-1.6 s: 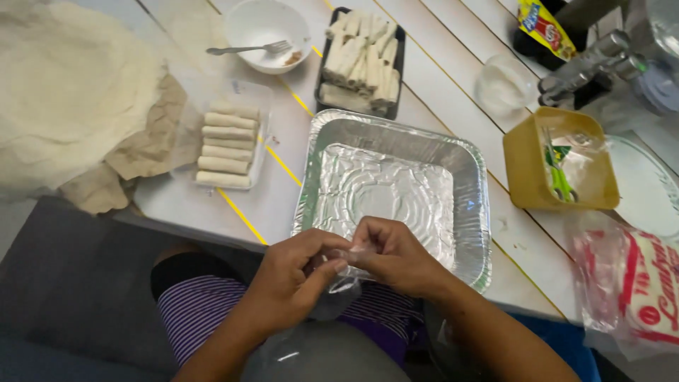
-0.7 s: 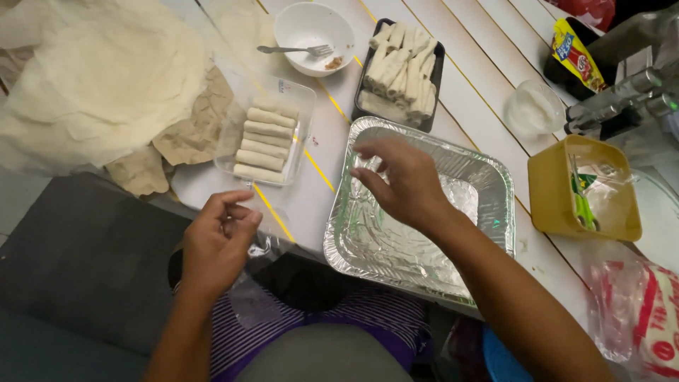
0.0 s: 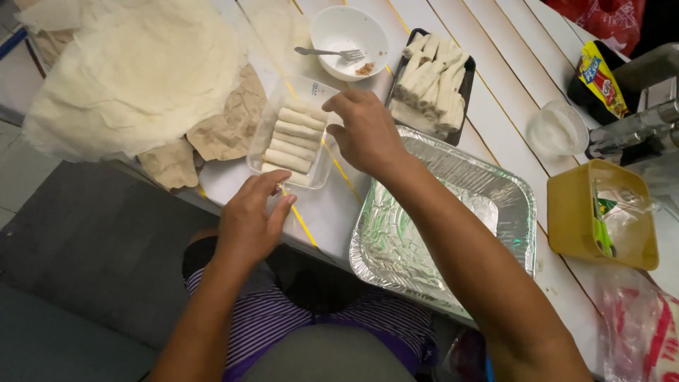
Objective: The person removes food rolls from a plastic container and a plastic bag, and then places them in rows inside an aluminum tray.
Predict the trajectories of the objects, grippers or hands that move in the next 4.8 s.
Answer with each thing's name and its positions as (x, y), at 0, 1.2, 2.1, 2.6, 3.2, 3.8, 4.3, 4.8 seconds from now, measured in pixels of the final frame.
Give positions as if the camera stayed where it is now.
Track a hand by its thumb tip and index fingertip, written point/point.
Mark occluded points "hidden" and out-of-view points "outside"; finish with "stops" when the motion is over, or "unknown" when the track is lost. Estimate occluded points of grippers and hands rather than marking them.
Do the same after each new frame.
small clear plastic bag: (265, 271) (297, 263) (295, 258) (296, 261) stops
clear plastic clamshell container: (296, 134) (307, 176) (305, 177) (305, 177) (303, 177) (306, 174) stops
pair of spring rolls: (303, 114) (302, 144) (300, 146) (298, 148) (297, 153) (374, 143) (401, 175) (404, 177)
left hand: (293, 198)/(290, 174) (312, 233)/(305, 218) (308, 231)/(305, 218) (307, 230)/(303, 219) (306, 230)/(303, 218) (302, 230)/(299, 218) (299, 231)/(297, 218) (294, 231)/(292, 215)
right hand: (331, 127)/(327, 110) (314, 167)/(301, 143) (307, 172)/(303, 147) (307, 174)/(300, 146) (302, 173)/(297, 147) (370, 163)/(376, 134) (403, 190)/(401, 166) (416, 178)/(413, 155)

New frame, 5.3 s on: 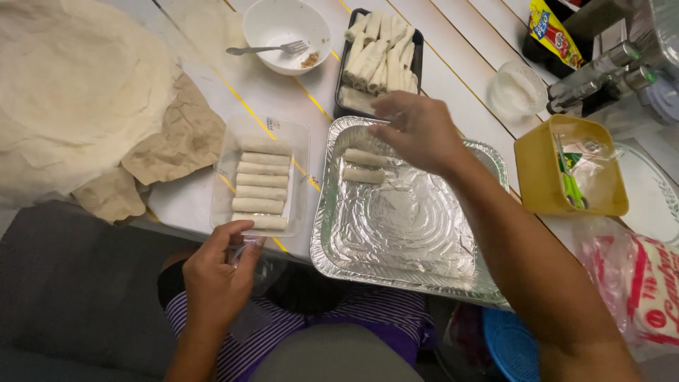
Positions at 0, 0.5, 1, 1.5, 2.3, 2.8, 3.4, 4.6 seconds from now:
single spring roll: (265, 146) (265, 146) (265, 146) (265, 146) (256, 146) (330, 129) (357, 188) (356, 186)
right hand: (370, 130)/(371, 106) (365, 179)/(367, 174) (359, 184)/(366, 168) (282, 162)/(273, 140) (270, 152)/(262, 144) (333, 145)/(327, 126) (355, 201)/(361, 178) (388, 201)/(402, 173)

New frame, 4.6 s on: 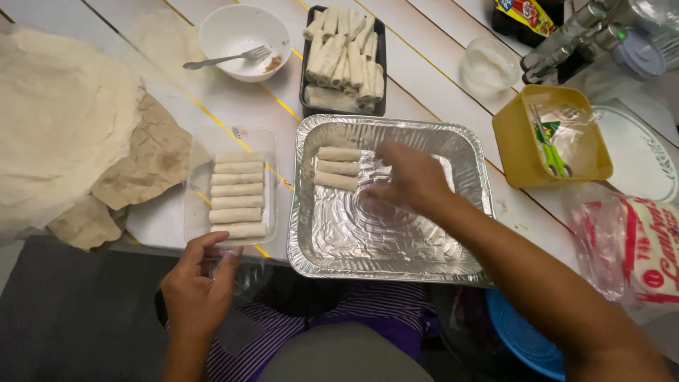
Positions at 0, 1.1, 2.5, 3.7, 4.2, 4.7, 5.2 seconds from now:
small clear plastic bag: (246, 292) (224, 303) (231, 298) (227, 302) (233, 298) (239, 298) (241, 300)
left hand: (237, 250)/(227, 236) (217, 255)/(195, 234) (224, 255)/(219, 239) (223, 255)/(216, 239) (228, 254)/(222, 238) (233, 252)/(227, 241) (234, 254)/(228, 242)
right hand: (364, 193)/(375, 163) (250, 195)/(234, 185) (251, 155)/(238, 147) (223, 234)/(214, 235) (233, 218)/(240, 203) (251, 233)/(251, 209) (250, 236)/(261, 226)

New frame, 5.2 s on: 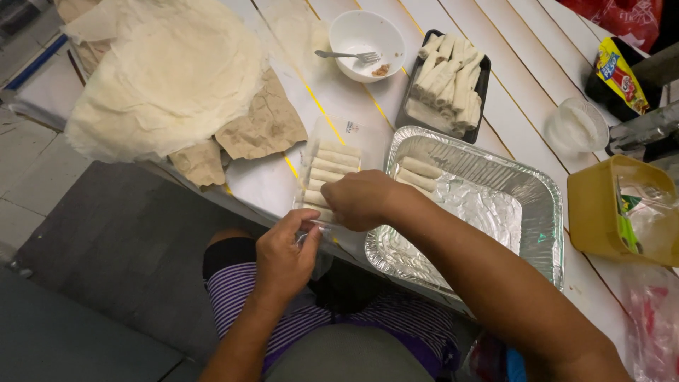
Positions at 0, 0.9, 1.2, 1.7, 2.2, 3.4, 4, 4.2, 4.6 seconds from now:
small clear plastic bag: (316, 271) (316, 272) (302, 288) (313, 304) (328, 311) (394, 318) (406, 315) (402, 315) (401, 309)
clear plastic clamshell container: (333, 175) (335, 177) (335, 177) (337, 174) (338, 165) (465, 208) (490, 211) (490, 216) (492, 224)
batch of spring rolls: (324, 180) (324, 180) (324, 180) (336, 184) (349, 176) (483, 219) (514, 232) (509, 233) (520, 240)
left hand: (319, 227)/(319, 216) (322, 229)/(321, 216) (309, 221)/(277, 191) (308, 209)/(296, 217) (309, 211)/(300, 215) (505, 246)/(445, 180) (481, 248)/(484, 198) (474, 249)/(485, 206) (480, 251)/(458, 218)
right hand: (335, 216)/(343, 211) (333, 220)/(337, 208) (336, 203)/(337, 191) (371, 156)/(377, 124) (383, 129)/(388, 129) (505, 177)/(495, 173) (542, 190)/(493, 191) (545, 195)/(507, 193) (510, 205)/(491, 213)

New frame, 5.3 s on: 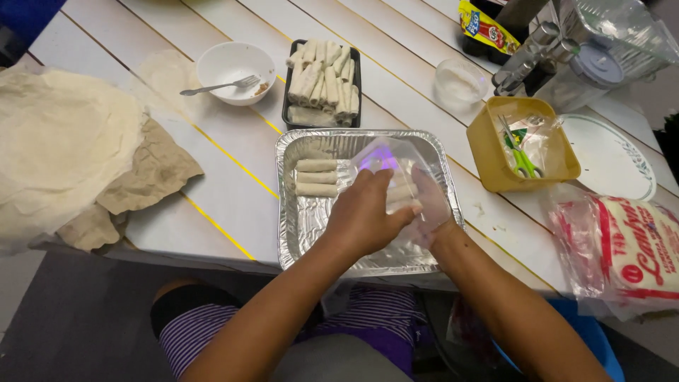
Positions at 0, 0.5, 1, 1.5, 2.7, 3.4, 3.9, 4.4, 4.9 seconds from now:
small clear plastic bag: (333, 300) (331, 302) (327, 312) (320, 313) hidden (299, 320) (305, 329) (305, 343) (300, 339)
clear plastic clamshell container: (393, 189) (391, 190) (403, 201) (403, 200) (389, 218) (340, 212) (342, 226) (342, 223) (331, 220)
batch of spring rolls: (401, 195) (399, 201) (415, 206) (409, 200) stops
left hand: (412, 212)/(391, 174) (403, 216)/(381, 176) (400, 223)/(382, 177) (390, 224)/(373, 182) (395, 270)/(371, 196) (344, 241)/(301, 182) (353, 257)/(306, 198) (351, 261)/(300, 200) (340, 253)/(288, 195)
right hand: (408, 161)/(383, 173) (410, 162)/(387, 177) (404, 193)/(406, 175) (437, 192)/(425, 194) (425, 206)/(414, 201) (390, 190)/(378, 180) (353, 213)/(366, 196) (361, 204)/(359, 195) (348, 198)/(358, 194)

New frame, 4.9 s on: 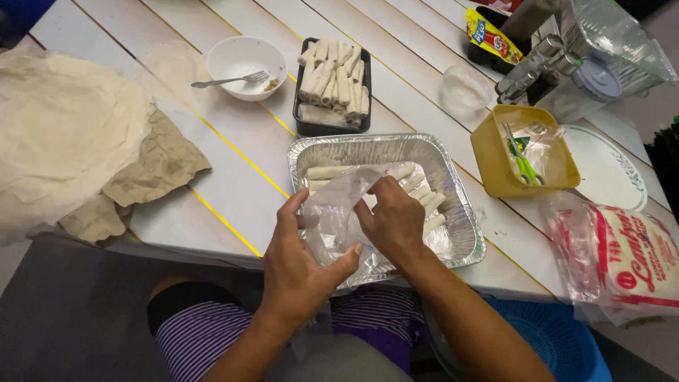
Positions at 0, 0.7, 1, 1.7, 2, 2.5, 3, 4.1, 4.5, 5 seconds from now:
small clear plastic bag: (316, 334) (306, 328) (303, 331) (299, 329) (265, 312) (258, 302) (258, 297) (274, 294) (268, 292) (272, 281)
clear plastic clamshell container: (344, 218) (335, 215) (334, 216) (321, 213) (252, 196) (214, 191) (234, 177) stops
single spring roll: hidden hidden hidden (345, 192) (396, 201) (366, 206) (372, 207) stops
left hand: (357, 250)/(305, 191) (347, 247)/(293, 189) (345, 246)/(291, 188) (330, 245)/(271, 193) (249, 227)/(193, 193) (180, 214)/(163, 219) (209, 206)/(170, 212) (286, 231)/(274, 211) (272, 228)/(266, 238) (276, 230)/(274, 230)
right hand: (359, 197)/(369, 193) (359, 189)/(362, 195) (350, 197)/(357, 198) (343, 192)/(354, 188) (379, 195)/(396, 185) (375, 212)/(370, 201) (375, 205)/(375, 176) (444, 193)/(451, 171) (418, 189)/(417, 171) (391, 221)/(387, 199)

